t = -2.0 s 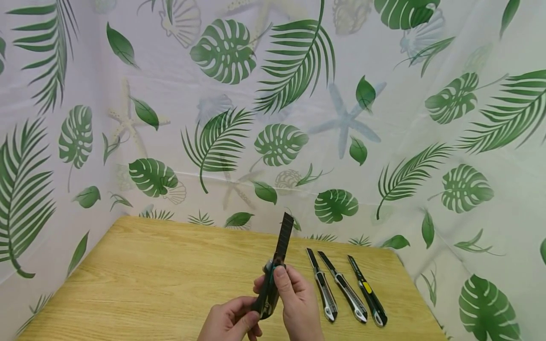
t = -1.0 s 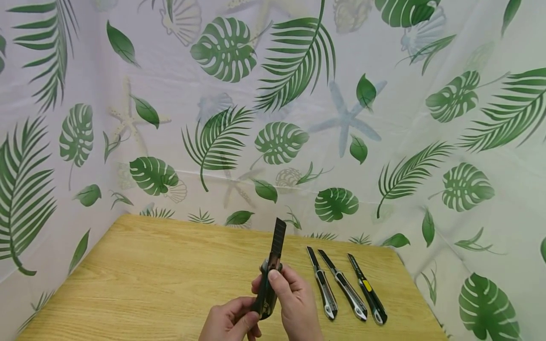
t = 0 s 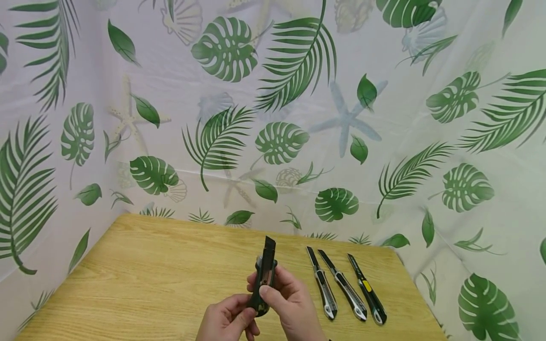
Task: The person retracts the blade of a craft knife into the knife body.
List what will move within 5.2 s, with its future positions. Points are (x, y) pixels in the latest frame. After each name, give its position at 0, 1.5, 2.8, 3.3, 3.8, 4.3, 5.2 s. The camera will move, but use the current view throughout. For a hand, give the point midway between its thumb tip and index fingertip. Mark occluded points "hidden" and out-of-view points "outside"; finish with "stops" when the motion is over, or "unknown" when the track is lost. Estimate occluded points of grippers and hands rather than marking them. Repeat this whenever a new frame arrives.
black and teal craft knife: (264, 282) (262, 283) (257, 296) (259, 297) (258, 299) (255, 301) (222, 271)
left hand: (269, 292) (265, 292) (248, 274) (267, 290) (266, 289) (265, 290) (237, 269)
right hand: (267, 263) (265, 268) (272, 275) (270, 277) (268, 278) (266, 280) (268, 276)

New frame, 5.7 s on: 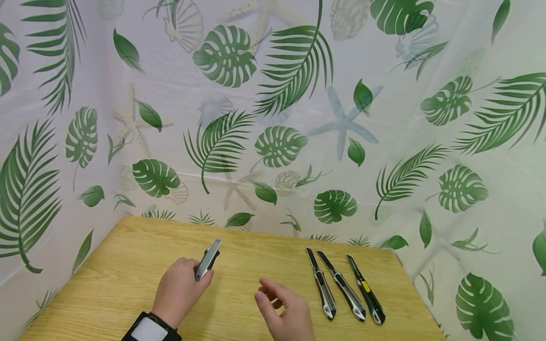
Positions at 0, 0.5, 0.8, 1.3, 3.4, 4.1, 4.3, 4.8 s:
black and teal craft knife: (206, 262) (192, 256) (189, 254) (186, 256) (180, 269) stops
silver and black craft knife: (324, 292) (324, 292) (324, 292) (324, 292) (321, 286) (279, 278) (265, 278) (252, 277)
left hand: (221, 265) (207, 262) (204, 260) (203, 260) (279, 328) (245, 262) (245, 265) (260, 276)
right hand: (266, 274) (261, 279) (260, 282) (260, 284) (326, 287) (284, 267) (272, 265) (260, 265)

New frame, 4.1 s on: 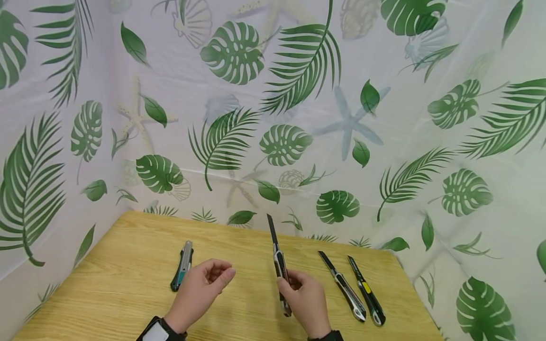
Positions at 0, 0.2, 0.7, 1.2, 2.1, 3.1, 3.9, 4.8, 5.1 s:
silver and black craft knife: (282, 278) (269, 277) (256, 276) (258, 275) (266, 290) (268, 290) (266, 293) (264, 291) (262, 289)
left hand: (248, 260) (248, 263) (263, 275) (266, 277) (272, 287) (275, 291) (274, 293) (271, 293) (270, 293)
right hand: (287, 266) (274, 264) (263, 264) (264, 265) (276, 259) (279, 255) (276, 259) (271, 264) (270, 264)

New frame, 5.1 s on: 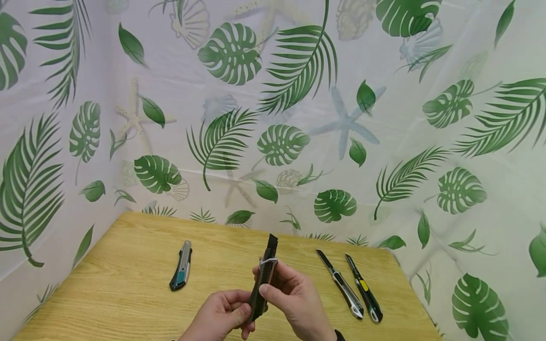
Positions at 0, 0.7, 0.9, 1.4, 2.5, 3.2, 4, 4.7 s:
silver and black craft knife: (261, 287) (259, 281) (259, 283) (260, 288) (266, 285) (226, 263) (219, 261) (217, 266)
left hand: (269, 291) (264, 286) (265, 288) (266, 291) (264, 282) (240, 264) (234, 268) (264, 263)
right hand: (269, 262) (265, 265) (264, 267) (264, 267) (271, 264) (264, 273) (265, 279) (291, 268)

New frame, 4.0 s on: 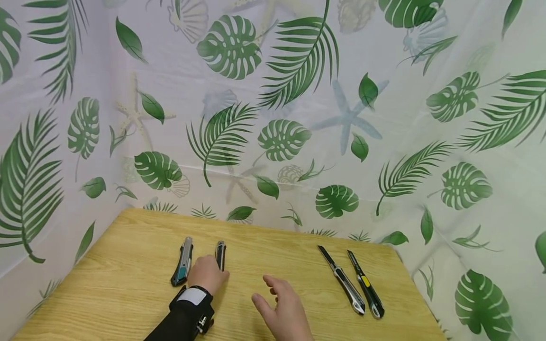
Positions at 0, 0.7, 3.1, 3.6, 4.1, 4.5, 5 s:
silver and black craft knife: (348, 288) (348, 288) (338, 276) (283, 300) (250, 296) (251, 296) (259, 295)
left hand: (235, 264) (265, 259) unknown
right hand: (266, 275) (292, 264) (339, 274) (291, 270) (262, 271) (266, 268) (277, 257)

